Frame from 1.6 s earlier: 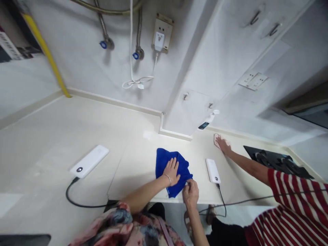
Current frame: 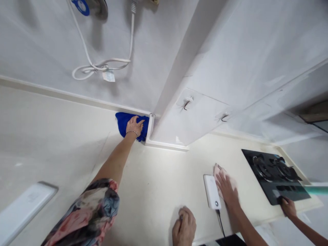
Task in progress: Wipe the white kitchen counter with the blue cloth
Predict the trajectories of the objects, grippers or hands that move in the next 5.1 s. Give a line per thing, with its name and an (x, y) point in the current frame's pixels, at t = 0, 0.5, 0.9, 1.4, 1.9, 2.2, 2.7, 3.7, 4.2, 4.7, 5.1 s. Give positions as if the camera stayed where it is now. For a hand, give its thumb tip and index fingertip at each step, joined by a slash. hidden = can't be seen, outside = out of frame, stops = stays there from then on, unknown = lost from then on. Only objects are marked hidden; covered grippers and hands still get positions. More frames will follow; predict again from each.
blue cloth: (133, 126) (129, 139) (133, 165) (150, 209) (124, 160) (118, 142) (67, 142) (108, 164) (108, 215) (100, 205) (101, 171)
left hand: (142, 124)/(144, 121) (139, 140)/(142, 134) (143, 169)/(141, 154) (161, 220)/(162, 197) (133, 161)/(132, 149) (129, 143)/(126, 134) (85, 139)/(78, 131) (120, 165)/(115, 153) (111, 227)/(121, 203) (115, 200)/(108, 185) (112, 168)/(110, 156)

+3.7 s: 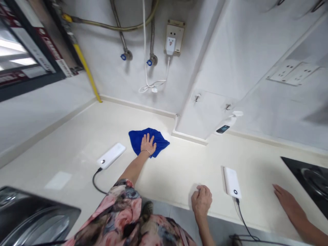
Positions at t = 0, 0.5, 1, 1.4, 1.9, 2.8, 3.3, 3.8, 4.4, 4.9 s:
blue cloth: (148, 141) (148, 167) (144, 162) (145, 144) (148, 128) (149, 127) (150, 158) (149, 165) (145, 139) (148, 123)
left hand: (155, 143)/(152, 136) (150, 175)/(156, 164) (152, 162)/(148, 153) (151, 144)/(150, 137) (154, 128)/(153, 123) (155, 128)/(154, 123) (156, 160)/(155, 150) (156, 165)/(155, 155) (152, 139)/(149, 132) (154, 123)/(151, 119)

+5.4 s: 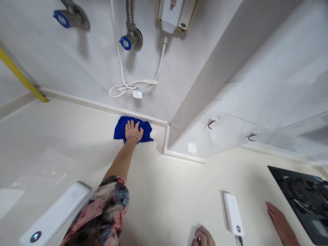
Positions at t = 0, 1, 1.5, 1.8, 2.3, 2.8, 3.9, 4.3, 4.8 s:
blue cloth: (133, 129) (140, 197) (132, 159) (133, 135) (134, 131) (147, 163) (150, 198) (170, 190) (189, 174)
left hand: (141, 128)/(137, 122) (149, 198)/(149, 182) (141, 159)/(138, 149) (141, 135)/(137, 127) (143, 130)/(140, 123) (156, 167)/(157, 157) (158, 203)/(159, 188) (176, 196)/(180, 183) (196, 176)/(199, 168)
right hand: (199, 236)/(206, 223) (196, 238)/(195, 235) (195, 238)/(197, 234) (195, 239)/(200, 227) (194, 237)/(195, 232) (199, 239)/(196, 233) (201, 240)/(198, 237) (200, 238)/(196, 235) (200, 235)/(195, 229)

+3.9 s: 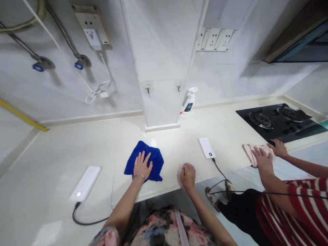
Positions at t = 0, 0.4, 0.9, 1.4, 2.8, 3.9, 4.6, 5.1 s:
blue cloth: (145, 161) (157, 152) (170, 139) (168, 148) (113, 139) (113, 128) (128, 152) (137, 172)
left hand: (150, 162)/(149, 154) (163, 154)/(164, 146) (175, 138)/(177, 132) (173, 150)/(175, 143) (119, 136)/(114, 132) (120, 125)/(115, 122) (135, 151)/(129, 144) (143, 171)/(140, 161)

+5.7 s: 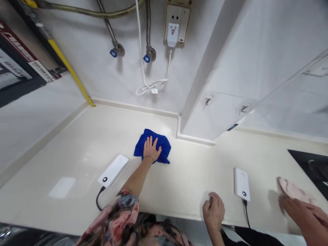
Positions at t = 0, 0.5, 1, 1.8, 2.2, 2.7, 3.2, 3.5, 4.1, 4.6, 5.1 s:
blue cloth: (153, 146) (155, 125) (155, 124) (172, 176) (161, 163) (163, 137) (167, 131) (168, 126) (168, 129) (167, 147) (181, 175)
left hand: (159, 147)/(156, 138) (162, 125)/(157, 120) (163, 124)/(159, 118) (177, 182)/(180, 169) (166, 166)/(170, 157) (168, 140)/(171, 133) (172, 132)/(175, 128) (174, 127)/(176, 123) (172, 130)/(175, 127) (170, 151)/(175, 145) (183, 179)/(192, 173)

